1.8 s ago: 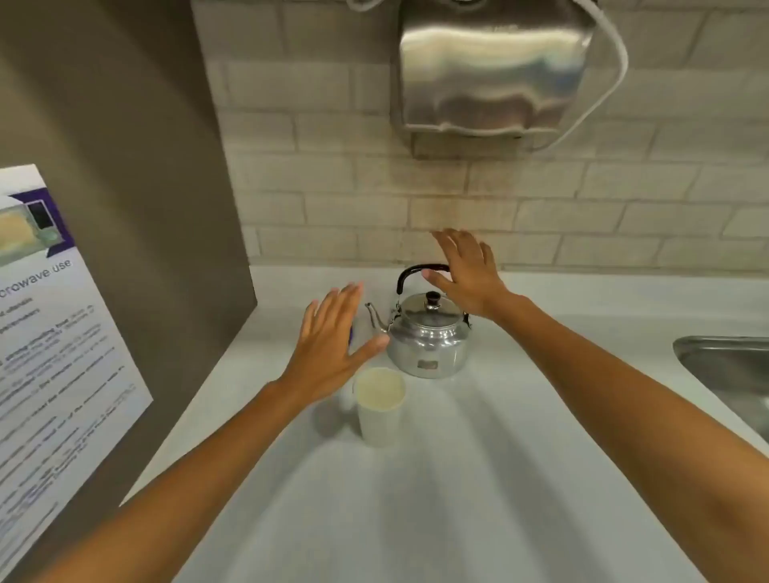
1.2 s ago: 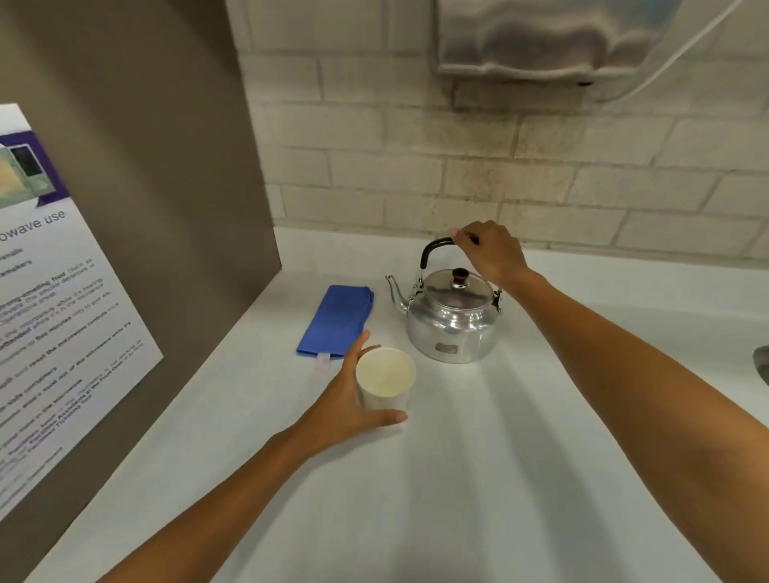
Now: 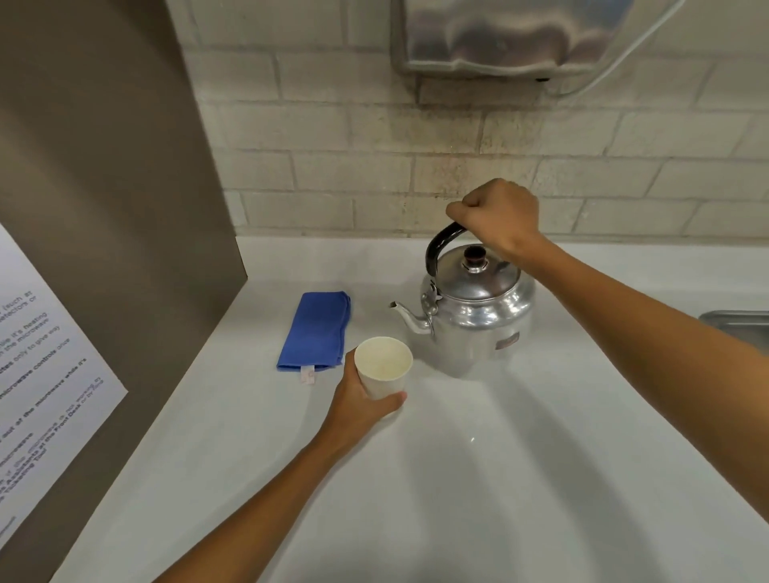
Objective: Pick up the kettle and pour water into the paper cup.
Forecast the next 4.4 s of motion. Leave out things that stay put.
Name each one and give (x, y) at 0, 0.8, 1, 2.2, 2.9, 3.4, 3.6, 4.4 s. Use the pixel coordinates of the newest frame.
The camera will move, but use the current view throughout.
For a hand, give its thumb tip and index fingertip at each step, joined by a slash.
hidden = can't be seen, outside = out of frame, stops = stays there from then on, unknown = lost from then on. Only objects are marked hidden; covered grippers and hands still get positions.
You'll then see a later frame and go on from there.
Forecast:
silver kettle with black handle: (477, 307) (475, 294) (472, 295) (468, 291) (468, 289) (468, 286) stops
right hand: (456, 207)/(484, 225) (438, 223)/(464, 229) (433, 222)/(458, 229) (424, 224)/(448, 229) (419, 221)/(446, 227) (420, 219)/(445, 222) stops

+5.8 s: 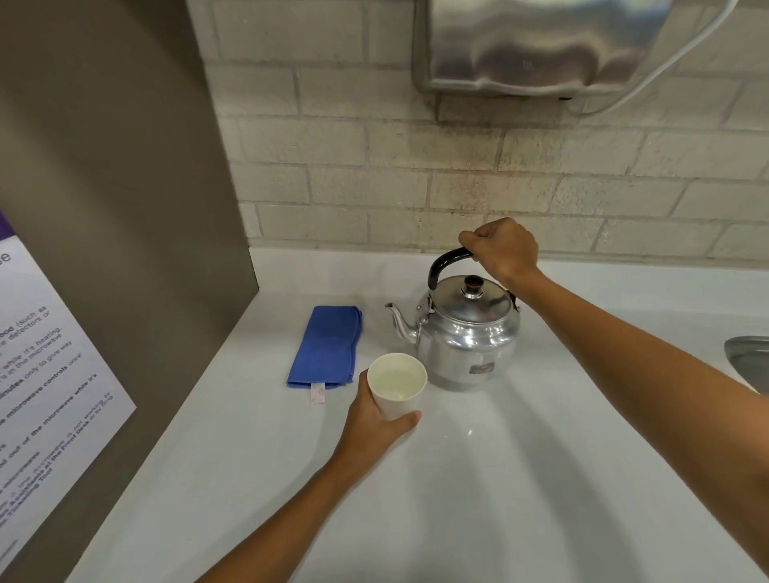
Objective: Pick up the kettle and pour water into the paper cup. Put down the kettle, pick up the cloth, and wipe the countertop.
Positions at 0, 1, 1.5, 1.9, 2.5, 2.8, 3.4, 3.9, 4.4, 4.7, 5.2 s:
silver kettle with black handle: (469, 333) (452, 329) stops
blue folded cloth: (327, 346) (327, 346) (327, 346) (332, 345) (329, 378) (352, 374) (317, 414) (322, 496) (357, 528) (318, 493) (302, 522)
left hand: (421, 415)/(388, 370) (407, 436)/(387, 372) (322, 357)/(326, 333) (339, 338)/(329, 315) (324, 385)/(337, 354) (354, 378)/(369, 352) (309, 421)/(326, 386) (329, 501)/(330, 450) (367, 535)/(371, 492) (345, 486)/(337, 439) (330, 523)/(321, 477)
right hand: (467, 238)/(476, 258) (456, 245)/(460, 267) (461, 353)/(478, 315) (426, 418)/(447, 384) stops

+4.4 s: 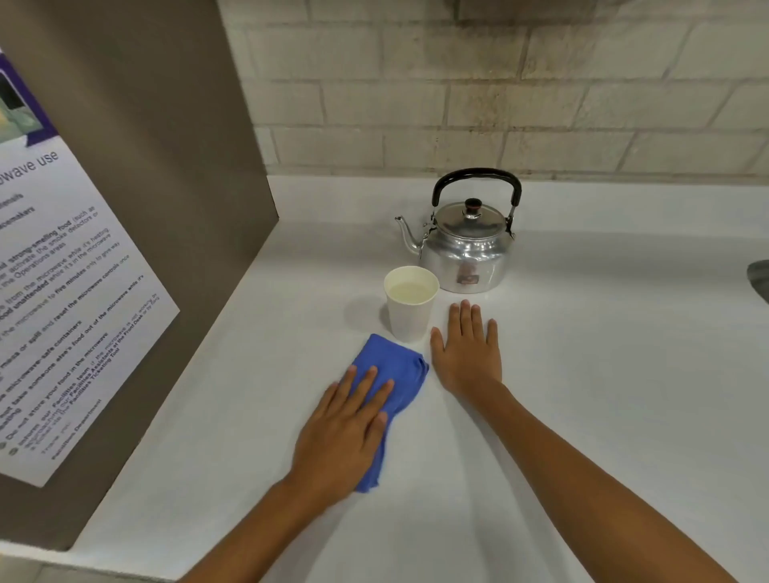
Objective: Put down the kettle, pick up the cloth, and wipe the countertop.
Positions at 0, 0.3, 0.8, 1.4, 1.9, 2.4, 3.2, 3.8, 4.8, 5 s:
blue folded cloth: (375, 406) (341, 382) (327, 402) (421, 417) (500, 392) (498, 349) (489, 364) (482, 382) (337, 386) (330, 380)
left hand: (384, 412)/(387, 384) (365, 379)/(356, 342) (352, 403)/(344, 372) (365, 364)/(364, 335) (346, 354)/(337, 321) (346, 352)/(338, 319) (347, 351)/(337, 317) (347, 351)/(339, 318) (309, 335)/(306, 309) (331, 349)/(323, 319)
right hand: (438, 330)/(458, 303) (436, 330)/(458, 303) (438, 331)/(459, 304) (417, 361)/(445, 333) (478, 362)/(497, 328) (472, 325)/(482, 294) (466, 347)/(457, 310) (455, 360)/(458, 320) (305, 367)/(318, 320) (327, 355)/(329, 324)

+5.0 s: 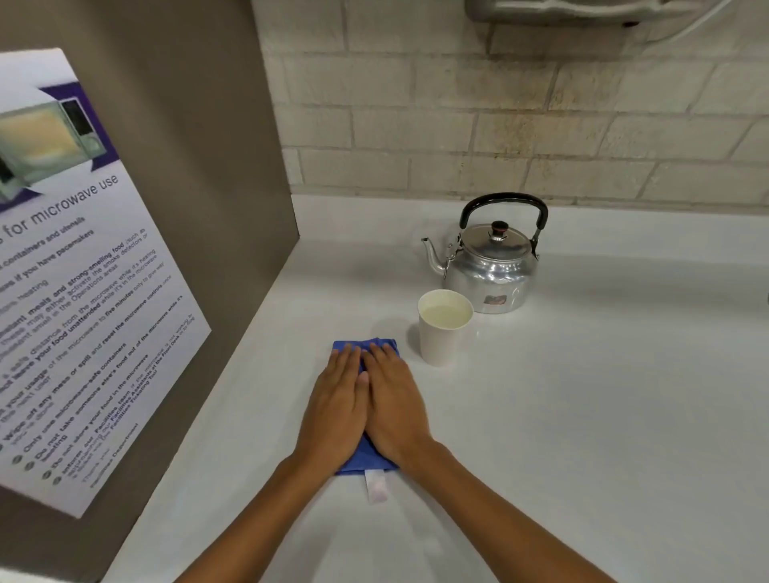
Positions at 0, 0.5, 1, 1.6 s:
blue folded cloth: (365, 405) (369, 397) (361, 325) (371, 285)
left hand: (364, 371)/(353, 340) (399, 390)/(372, 345) (381, 316)/(370, 289) (388, 279)/(381, 259)
right hand: (359, 378)/(360, 346) (484, 352)/(495, 328) (475, 350)/(488, 321) (474, 349)/(488, 318)

